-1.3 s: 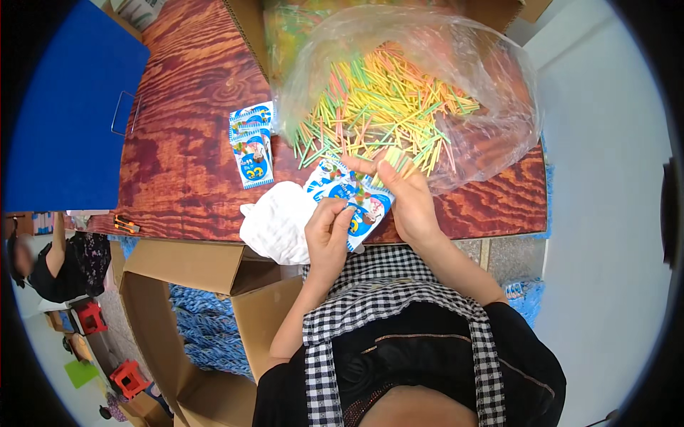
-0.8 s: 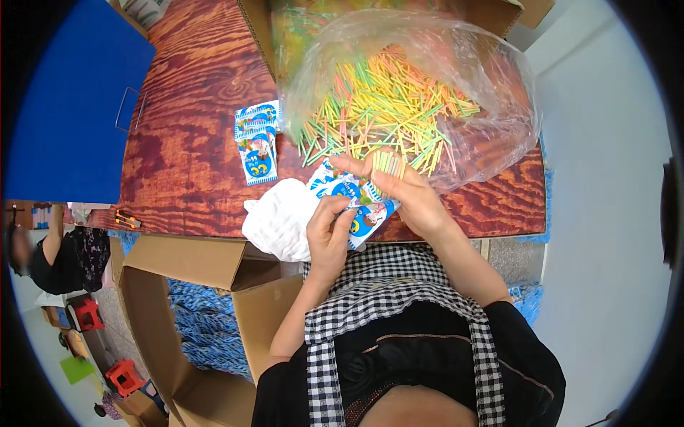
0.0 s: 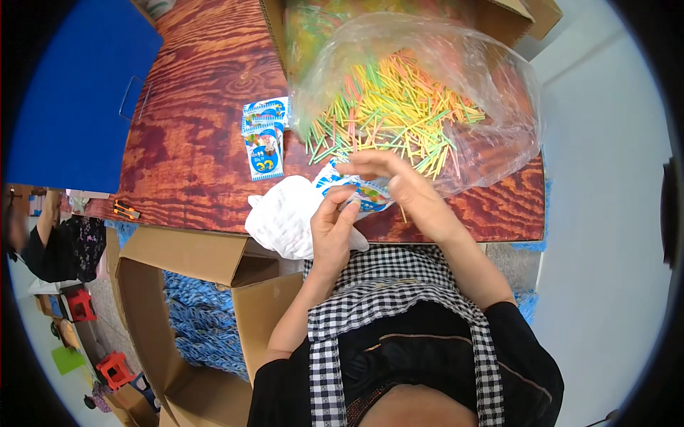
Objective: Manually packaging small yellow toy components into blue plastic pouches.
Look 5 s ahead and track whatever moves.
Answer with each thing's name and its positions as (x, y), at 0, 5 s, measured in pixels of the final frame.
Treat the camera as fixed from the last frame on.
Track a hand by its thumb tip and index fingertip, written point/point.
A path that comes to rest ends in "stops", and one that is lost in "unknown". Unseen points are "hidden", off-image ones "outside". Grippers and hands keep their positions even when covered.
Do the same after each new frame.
blue and white pouch: (367, 196) (266, 153)
left hand: (357, 204)/(358, 194) (345, 180)/(348, 175)
right hand: (382, 185)/(356, 161) (467, 137)/(465, 130)

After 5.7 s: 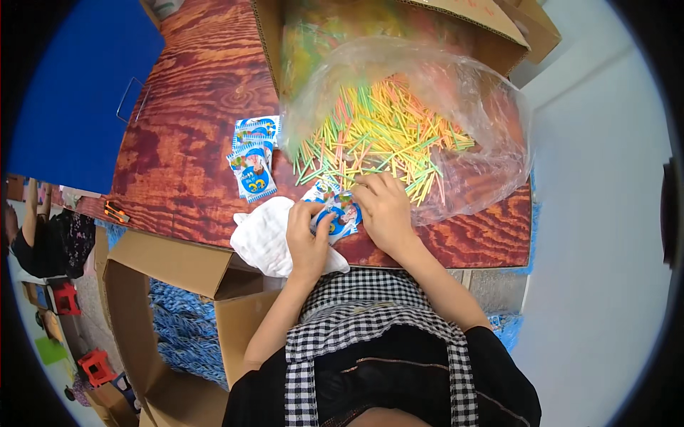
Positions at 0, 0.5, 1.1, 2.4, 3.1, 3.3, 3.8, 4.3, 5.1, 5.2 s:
blue and white pouch: (339, 219) (336, 207) (327, 206) (328, 205) (407, 169) (325, 149) (336, 173) (366, 153) (408, 227) (402, 230)
bunch of yellow sticks: hidden hidden hidden (406, 115) (400, 147) (397, 157) (407, 146) (412, 148) (396, 188) (390, 189)
left hand: (331, 217)/(322, 205) (315, 206)/(313, 202) (315, 211)/(315, 216) (317, 209)/(321, 211) (392, 168)/(393, 166) (330, 148)/(350, 139) (336, 179)/(352, 180) (369, 158)/(380, 163) (393, 221)/(392, 216) (378, 220)/(378, 213)
right hand: (358, 196)/(360, 192) (347, 201)/(355, 191) (356, 134)/(358, 135) (397, 110)/(390, 114) (373, 167)/(372, 169) (386, 154)/(376, 158) (399, 139)/(392, 134) (401, 147)/(398, 146) (382, 200)/(371, 171) (379, 194)/(368, 185)

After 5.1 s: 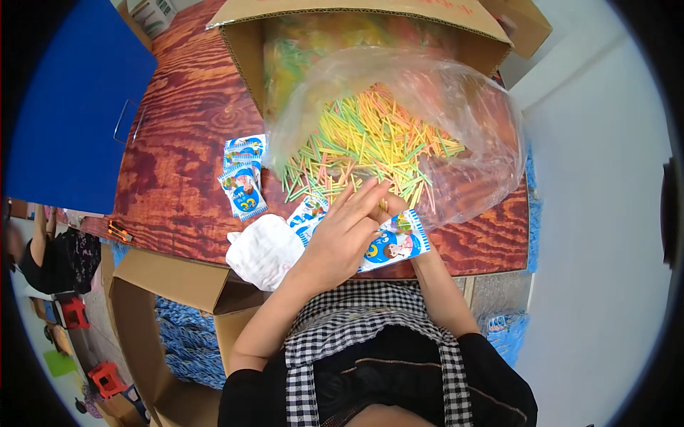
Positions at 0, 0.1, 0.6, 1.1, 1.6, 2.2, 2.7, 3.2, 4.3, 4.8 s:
blue and white pouch: (393, 241) (387, 244) (308, 218) (322, 222) (348, 223) (351, 230) (350, 233) (336, 225) (235, 200) (235, 200)
bunch of yellow sticks: (382, 202) (376, 202) (372, 209) (369, 208) (378, 172) (380, 186) (375, 196) hidden hidden hidden
blue and white pouch: (345, 239) (345, 239) (345, 239) (345, 239) hidden hidden hidden hidden (329, 228) (330, 230)
left hand: (378, 236)/(376, 231) (363, 235)/(362, 229) (294, 215)/(301, 219) (306, 226)/(309, 221) (332, 228)/(334, 225) (335, 232)/(337, 228) (335, 234)/(338, 228) (325, 229)/(328, 217) (314, 224)/(304, 202) (323, 228)/(322, 229)
right hand: (367, 214)/(356, 186) (365, 208)/(354, 200) (357, 213)/(356, 219) (355, 212)/(353, 221) (380, 156)/(363, 166) (380, 169)/(365, 180) (373, 188)/(360, 195) (343, 222)/(348, 196) (345, 221)/(352, 212) (351, 198)/(357, 199)

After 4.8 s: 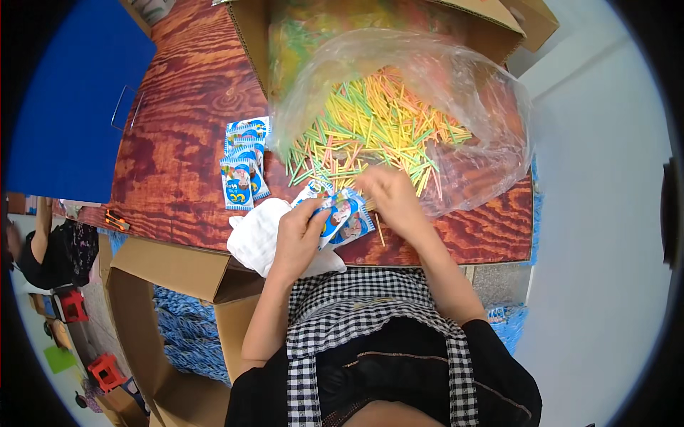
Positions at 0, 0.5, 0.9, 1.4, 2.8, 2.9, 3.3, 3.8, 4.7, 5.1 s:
blue and white pouch: (335, 216) (333, 217) (326, 209) (326, 190) (338, 167) (338, 167) (362, 169) (355, 181) (350, 200) (371, 223)
bunch of yellow sticks: hidden hidden (396, 128) (393, 144) (405, 136) (409, 134) (387, 158) (390, 162) (379, 173) (379, 177)
left hand: (328, 213)/(327, 214) (322, 213)/(323, 211) (319, 210)/(322, 206) (321, 190)/(328, 183) (333, 165)/(341, 155) (333, 166)/(341, 155) (349, 161)/(367, 150) (344, 173)/(359, 161) (344, 191)/(364, 175) (353, 215)/(352, 213)
right hand: (357, 183)/(363, 184) (384, 132)/(389, 123) (390, 130)/(385, 121) (393, 131)/(376, 127) (390, 136)/(386, 133) (393, 133)/(390, 131) (377, 153)/(390, 125) (376, 160)/(369, 154) (369, 169)/(364, 171) (368, 175)/(361, 175)

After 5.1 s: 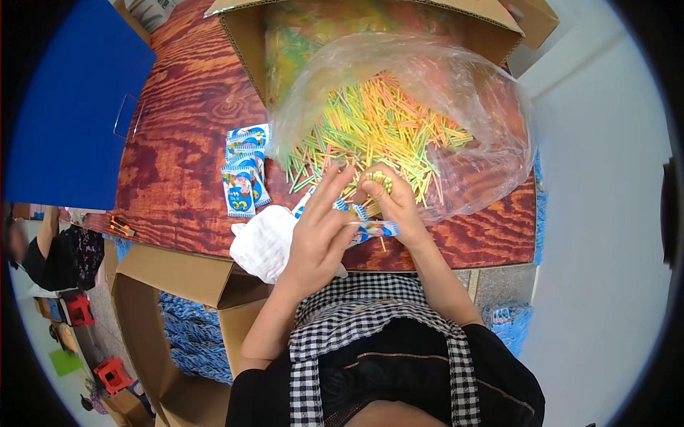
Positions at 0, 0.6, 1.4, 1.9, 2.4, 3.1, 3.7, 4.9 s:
blue and white pouch: (369, 230) (327, 213) (344, 225) (351, 232) (350, 232) (349, 233) (348, 235) (345, 228)
bunch of yellow sticks: (376, 184) (377, 190) (364, 169) (362, 199) (362, 203) (358, 203) (363, 203) (350, 212)
left hand: (351, 223)/(350, 220) (314, 214)/(319, 218) (331, 221)/(336, 225) (338, 228)/(344, 228) (338, 229)/(342, 229) (338, 231)/(337, 226) (338, 234)/(341, 231) (335, 222)/(341, 217)
right hand: (365, 182)/(358, 181) (363, 190)/(359, 195) (368, 147)/(352, 159) (350, 194)/(340, 194) (349, 204)/(344, 200) (351, 199)/(347, 199) (360, 192)/(351, 192) (372, 180)/(334, 184)

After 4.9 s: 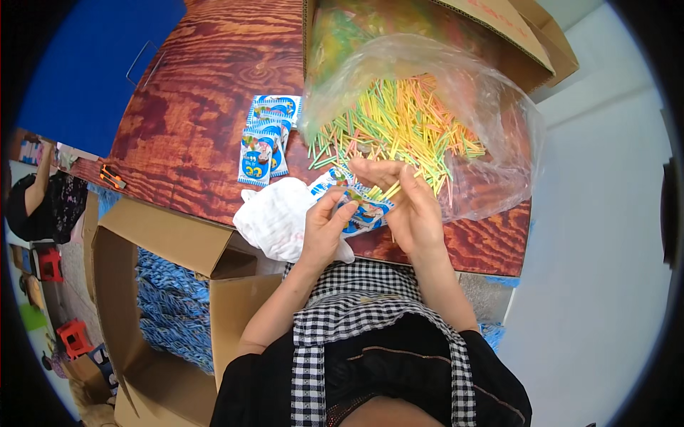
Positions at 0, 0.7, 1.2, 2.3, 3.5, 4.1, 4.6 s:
blue and white pouch: (362, 212) (362, 211) (360, 208) (386, 208) (329, 210) (279, 192) (246, 163)
blue and white pouch: hidden hidden hidden hidden hidden (384, 206) (350, 214)
left hand: (354, 205)/(360, 201) (353, 210)/(358, 201) (347, 203)/(354, 195) (376, 200)/(386, 191) (317, 200)/(326, 191) (256, 185)/(262, 183) (238, 147)/(235, 139)
right hand: (411, 166)/(371, 164) (384, 176)/(348, 172) (385, 194)/(384, 193) (401, 199)/(409, 199) (356, 204)/(354, 192) (312, 212)/(308, 187) (366, 204)/(375, 189)

